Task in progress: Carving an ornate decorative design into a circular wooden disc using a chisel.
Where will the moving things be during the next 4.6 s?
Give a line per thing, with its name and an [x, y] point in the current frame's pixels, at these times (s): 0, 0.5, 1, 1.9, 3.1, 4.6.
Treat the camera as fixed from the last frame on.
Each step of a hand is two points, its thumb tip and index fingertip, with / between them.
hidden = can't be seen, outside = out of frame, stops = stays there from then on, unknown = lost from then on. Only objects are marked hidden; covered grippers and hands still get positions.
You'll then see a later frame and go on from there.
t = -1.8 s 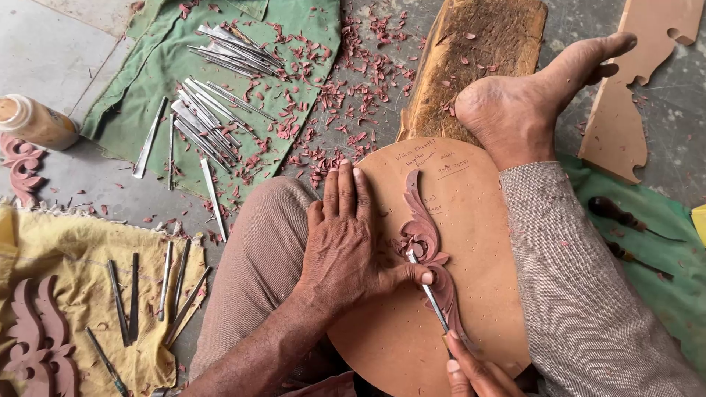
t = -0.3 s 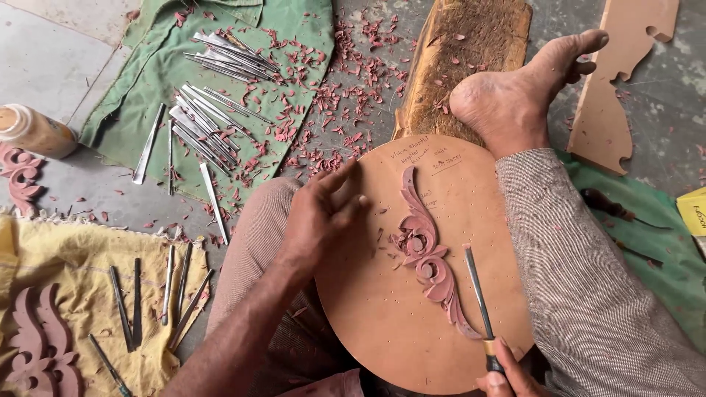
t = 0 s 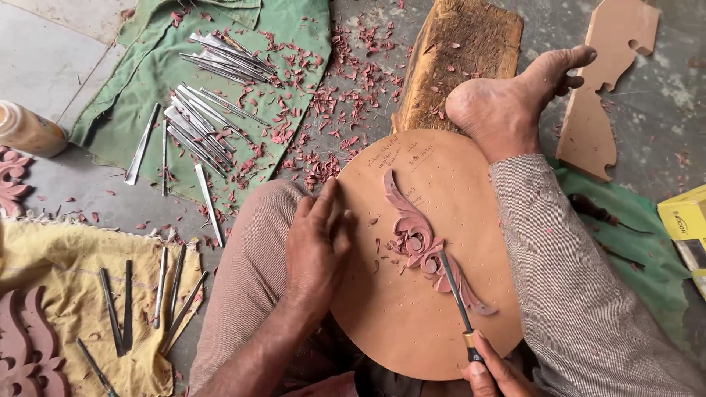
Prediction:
chisel with black handle and brass ferrule: [463, 313] [446, 315] [441, 310] [433, 300] [441, 321] [424, 304]
left hand: [356, 217]/[330, 180] [430, 285]/[339, 179] [429, 277]/[342, 178] [426, 279]/[345, 177] [430, 296]/[341, 180] [428, 273]/[343, 181]
right hand: [478, 368]/[480, 340] [469, 361]/[465, 329] [466, 356]/[460, 324] [460, 349]/[458, 319] [459, 366]/[459, 342] [441, 353]/[440, 328]

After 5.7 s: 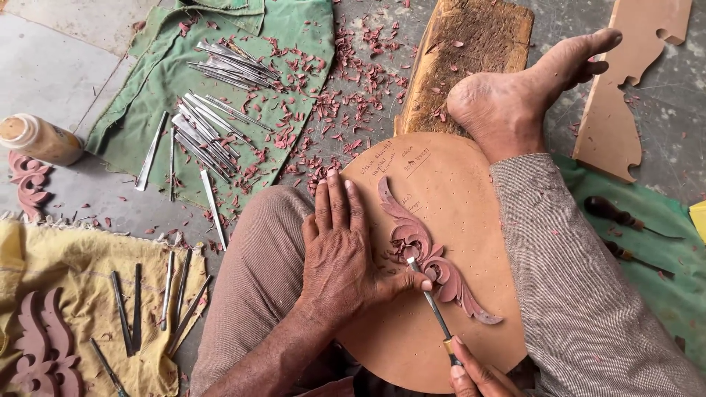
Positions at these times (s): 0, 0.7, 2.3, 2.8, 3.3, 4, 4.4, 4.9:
right hand: [459, 370]/[459, 345] [446, 358]/[448, 331] [457, 380]/[458, 352] unknown

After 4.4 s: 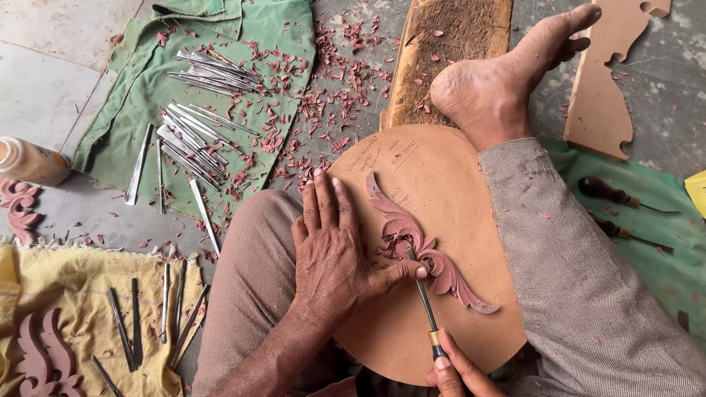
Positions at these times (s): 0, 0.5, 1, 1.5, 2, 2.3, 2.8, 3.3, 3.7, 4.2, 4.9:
chisel with black handle and brass ferrule: [429, 312] [432, 309] [430, 303] [431, 305] [430, 303] [429, 301] [437, 307] [465, 306] [432, 316] [423, 306] [432, 311]
left hand: [422, 281]/[330, 182] [423, 274]/[329, 181] [422, 271]/[330, 181] [422, 273]/[330, 181] [419, 270]/[330, 182] [418, 266]/[328, 182] [423, 271]/[330, 183] [410, 258]/[328, 184] [419, 287]/[327, 187] [413, 274]/[328, 187] [411, 273]/[328, 189]
right hand: [442, 364]/[443, 336] [449, 361]/[446, 334] [450, 357]/[448, 328] [450, 357]/[447, 329] [446, 353]/[446, 324] [446, 350]/[447, 323] [453, 356]/[451, 327] [486, 362]/[485, 333] [448, 363]/[451, 336] [431, 352]/[436, 323] [446, 360]/[449, 335]

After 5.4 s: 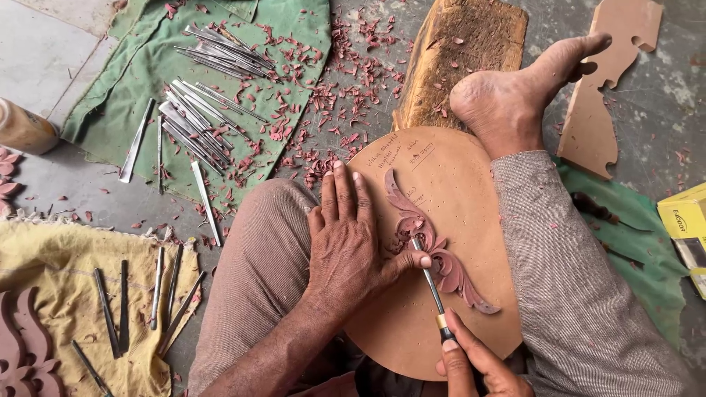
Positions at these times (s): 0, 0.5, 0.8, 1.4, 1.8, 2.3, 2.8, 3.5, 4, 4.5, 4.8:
round wooden disc with pink carved ornament: [432, 254] [434, 255] [431, 257] [429, 252] [438, 230] stops
chisel with black handle and brass ferrule: [437, 299] [438, 308] [435, 311] [460, 310] [453, 316] [430, 313] [424, 312] [425, 310] [429, 304] [435, 308] [438, 306]
left hand: [431, 265]/[352, 178] [433, 290]/[354, 178] [430, 285]/[352, 179] [380, 164]/[357, 136] [347, 217]/[336, 200] [447, 280]/[371, 163] [446, 276]/[376, 162] [446, 274]/[372, 161] [444, 265]/[371, 161] [445, 270]/[371, 159] [444, 262]/[370, 160]
right hand: [448, 346]/[450, 319] [450, 358]/[453, 331] [448, 361]/[451, 334] [463, 368]/[471, 335] [454, 378]/[457, 343] [434, 361]/[438, 335] [431, 361]/[434, 334] [434, 357]/[436, 332] [437, 351]/[442, 326] [447, 355]/[450, 330] [451, 354]/[452, 327]

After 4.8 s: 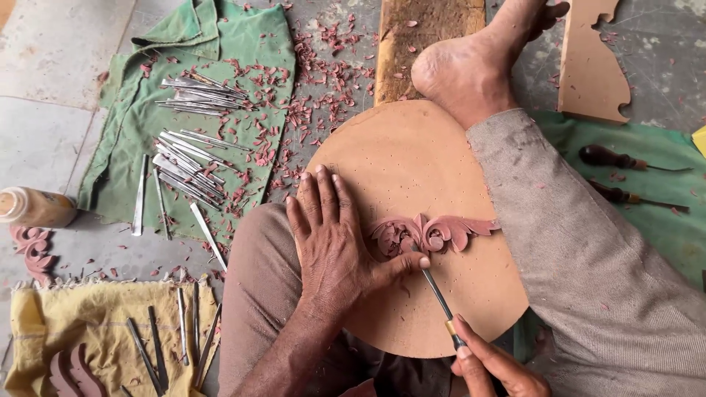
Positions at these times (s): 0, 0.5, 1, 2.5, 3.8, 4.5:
round wooden disc with pink carved ornament: [414, 229] [414, 231] [409, 230] [402, 233] [395, 228] [384, 245]
chisel with black handle and brass ferrule: [443, 304] [447, 303] [451, 295] [496, 318] [471, 302] [444, 290]
left hand: [425, 263]/[326, 175] [426, 265]/[325, 176] [420, 259]/[324, 176] [373, 126]/[350, 140] [327, 162]/[291, 128] [416, 259]/[302, 164]
right hand: [466, 353]/[462, 324] [470, 351]/[466, 322] [484, 344]/[474, 309] [434, 52]/outside [535, 56]/[557, 67] [470, 337]/[464, 306]

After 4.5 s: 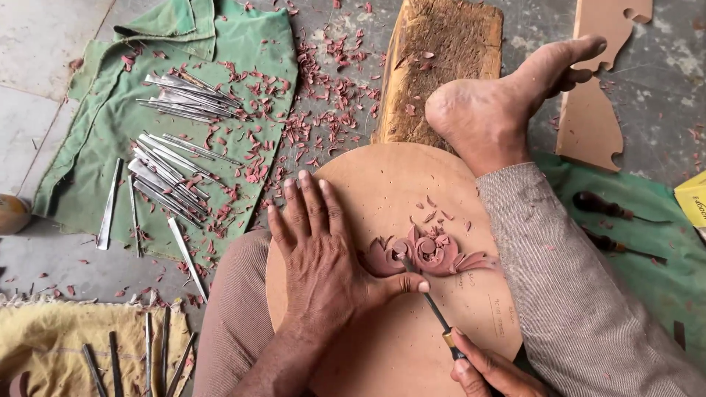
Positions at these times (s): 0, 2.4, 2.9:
left hand: [426, 293]/[315, 182] [424, 278]/[320, 175] [423, 277]/[321, 176]

